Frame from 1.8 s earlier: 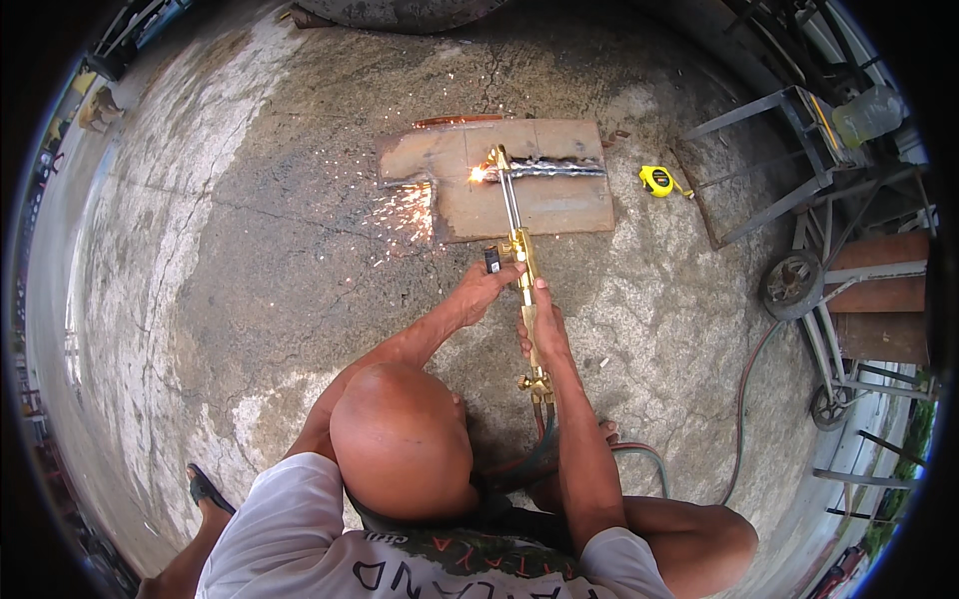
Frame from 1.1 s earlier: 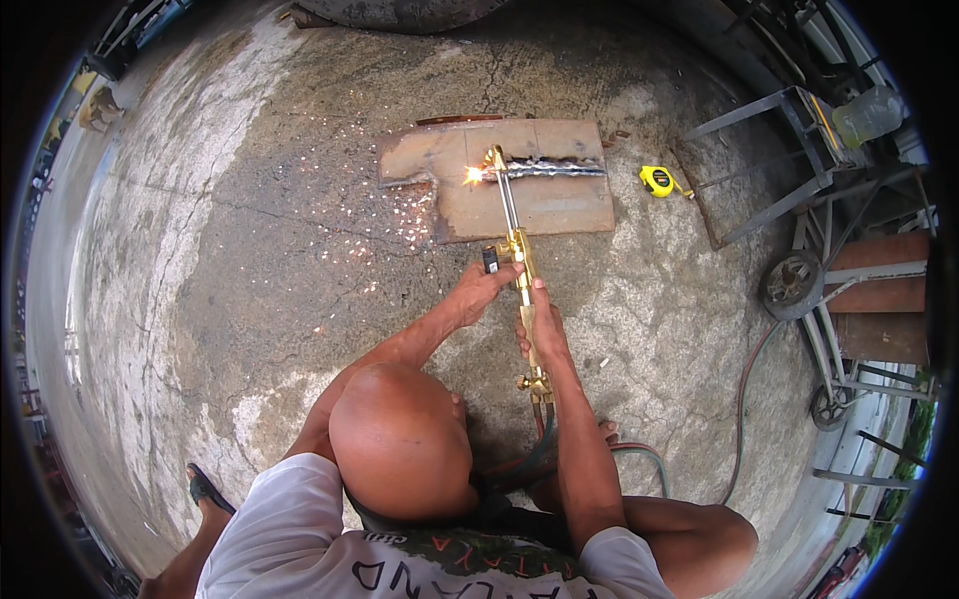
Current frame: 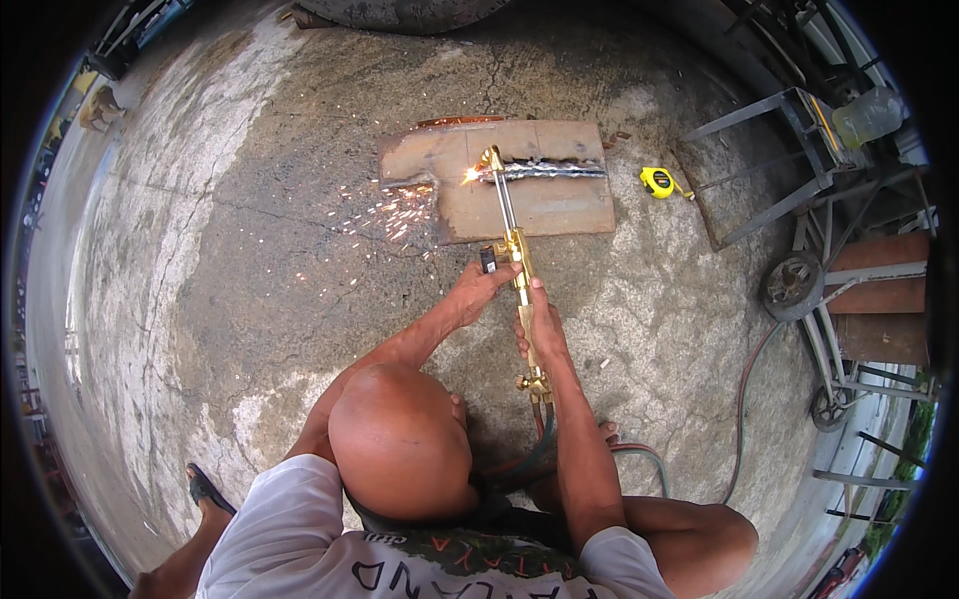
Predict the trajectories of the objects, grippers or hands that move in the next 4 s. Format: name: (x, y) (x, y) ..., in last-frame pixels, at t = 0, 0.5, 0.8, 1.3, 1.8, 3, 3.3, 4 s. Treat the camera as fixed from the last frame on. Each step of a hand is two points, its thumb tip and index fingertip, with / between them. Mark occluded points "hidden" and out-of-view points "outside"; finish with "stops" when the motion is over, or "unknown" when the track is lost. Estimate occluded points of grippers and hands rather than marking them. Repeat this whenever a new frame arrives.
brass cutting torch with hoses: (521, 267) (519, 267) (519, 267) (519, 267) (619, 174) (688, 131) (684, 163) (724, 155)
small black lighter: (489, 261) (486, 261) (486, 261) (487, 261) (526, 220) (630, 213) (627, 259) (686, 245)
left hand: (521, 268)/(519, 265) (519, 267)/(518, 265) (518, 267)/(517, 265) (518, 268)/(518, 266) (557, 233)/(552, 224) (664, 220)/(652, 229) (663, 266)/(656, 278) (713, 264)/(699, 284)
right hand: (538, 278)/(520, 320) (538, 278)/(518, 320) (536, 278)/(517, 319) (541, 278)/(517, 319) (657, 175)/(611, 222) (719, 114)/(679, 163) (709, 151)/(680, 197) (756, 152)/(712, 192)

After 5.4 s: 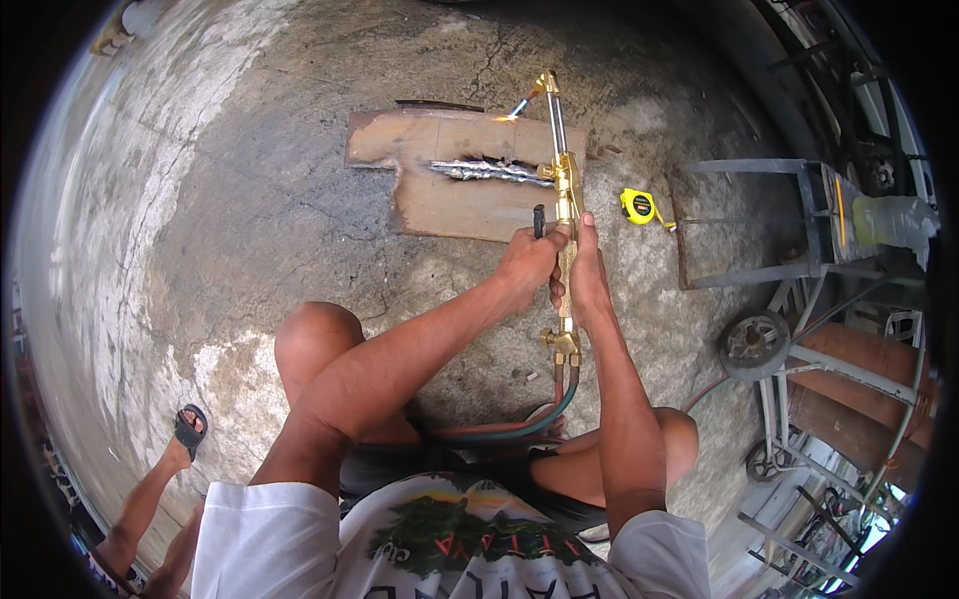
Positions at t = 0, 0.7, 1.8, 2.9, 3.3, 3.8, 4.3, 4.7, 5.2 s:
brass cutting torch with hoses: (565, 210) (554, 208) (536, 200) (548, 213) stops
small black lighter: (538, 222) (533, 214) (504, 207) (525, 220) stops
left hand: (566, 225)/(570, 247) (554, 223)/(562, 242) (530, 217)/(542, 229) (543, 231)/(552, 247) stops
right hand: (590, 216)/(550, 250) (573, 202)/(542, 241) (549, 204)/(519, 231) (563, 212)/(524, 245) stops

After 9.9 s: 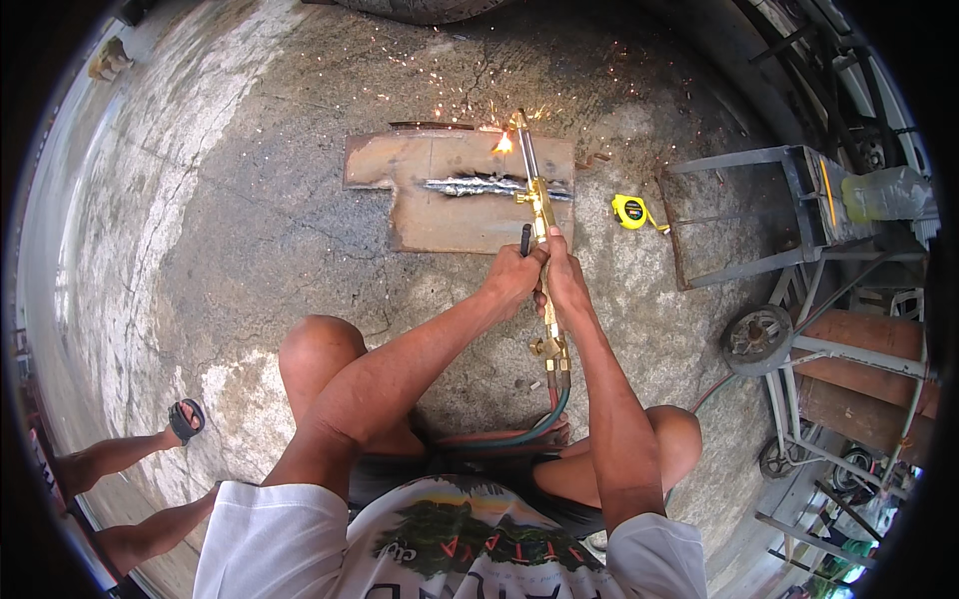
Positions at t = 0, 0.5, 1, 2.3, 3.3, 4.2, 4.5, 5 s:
brass cutting torch with hoses: (541, 231) (540, 233) (541, 235) (541, 238) (542, 242) stops
small black lighter: (526, 240) (525, 242) (527, 244) (528, 249) (529, 253) stops
left hand: (544, 248)/(549, 269) (545, 251)/(549, 270) (545, 253)/(549, 272) (546, 256)/(550, 277) (544, 263)/(549, 283) (543, 271)/(547, 290) stops
right hand: (559, 227)/(529, 269) (558, 230)/(529, 271) (559, 231)/(529, 272) (560, 237)/(532, 277) (558, 240)/(535, 286) stops

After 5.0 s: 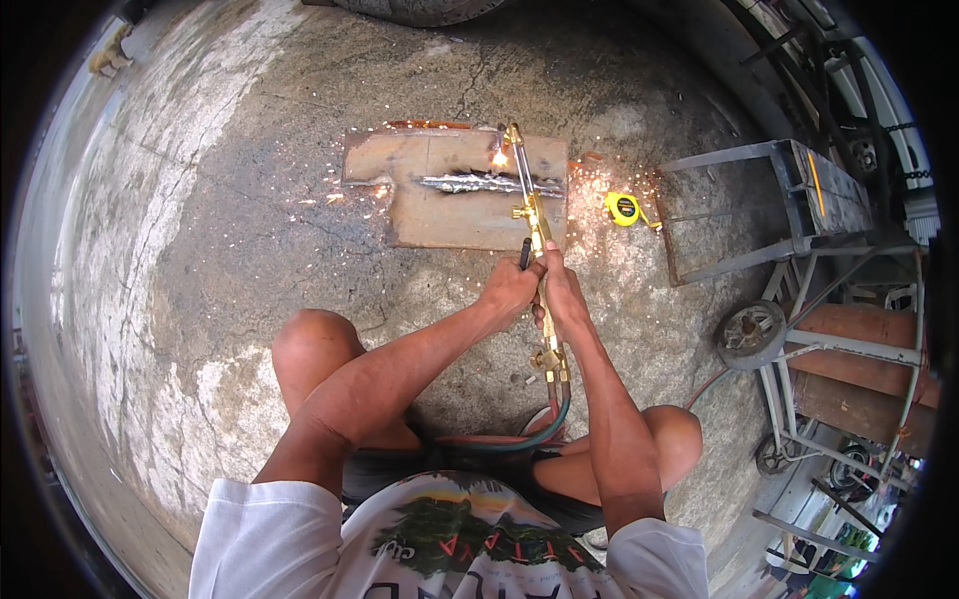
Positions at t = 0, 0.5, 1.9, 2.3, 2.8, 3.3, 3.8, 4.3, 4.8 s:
brass cutting torch with hoses: (538, 244) (538, 246) (540, 251) (539, 252) (540, 255) (540, 256) stops
small black lighter: (526, 253) (526, 256) (528, 261) (526, 262) (528, 266) (528, 268) stops
left hand: (541, 265)/(543, 286) (540, 267)/(544, 287) (543, 271)/(543, 294) (543, 272)/(544, 293) (543, 275)/(544, 298) (543, 280)/(545, 299) (542, 281)/(543, 299) (543, 284)/(543, 304) (545, 287)/(544, 307)
right hand: (554, 241)/(529, 282) (553, 243)/(529, 285) (554, 250)/(530, 291) (554, 252)/(529, 291) (554, 255)/(531, 297) (553, 256)/(530, 296) stops

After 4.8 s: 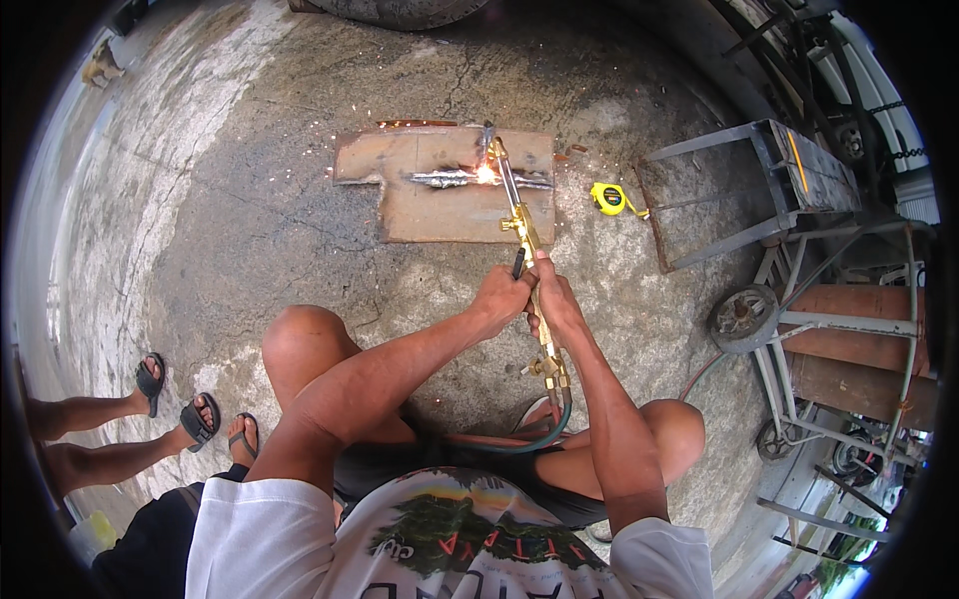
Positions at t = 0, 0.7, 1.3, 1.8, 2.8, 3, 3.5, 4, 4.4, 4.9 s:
brass cutting torch with hoses: (530, 252) (531, 255) (530, 258) (539, 192) (581, 164) (559, 147) (569, 123) (531, 106) (537, 128) (523, 119)
small black lighter: (518, 264) (519, 266) (518, 270) (492, 220) (554, 198) (531, 175) (559, 166) (519, 147) (521, 158) (484, 135)
left hand: (535, 275)/(534, 295) (535, 277)/(534, 298) (532, 283)/(533, 300) (529, 219)/(540, 222) (579, 184)/(592, 214) (559, 165)/(577, 192) (567, 151)/(589, 169) (529, 126)/(564, 139) (537, 143)/(556, 164) (512, 121)/(535, 152)
right hand: (543, 251)/(522, 291) (543, 253)/(524, 295) (543, 257)/(523, 299) (556, 215)/(525, 236) (621, 171)/(567, 214) (598, 146)/(551, 192) (615, 130)/(562, 155) (566, 92)/(533, 142) (565, 123)/(537, 169) (543, 110)/(507, 169)

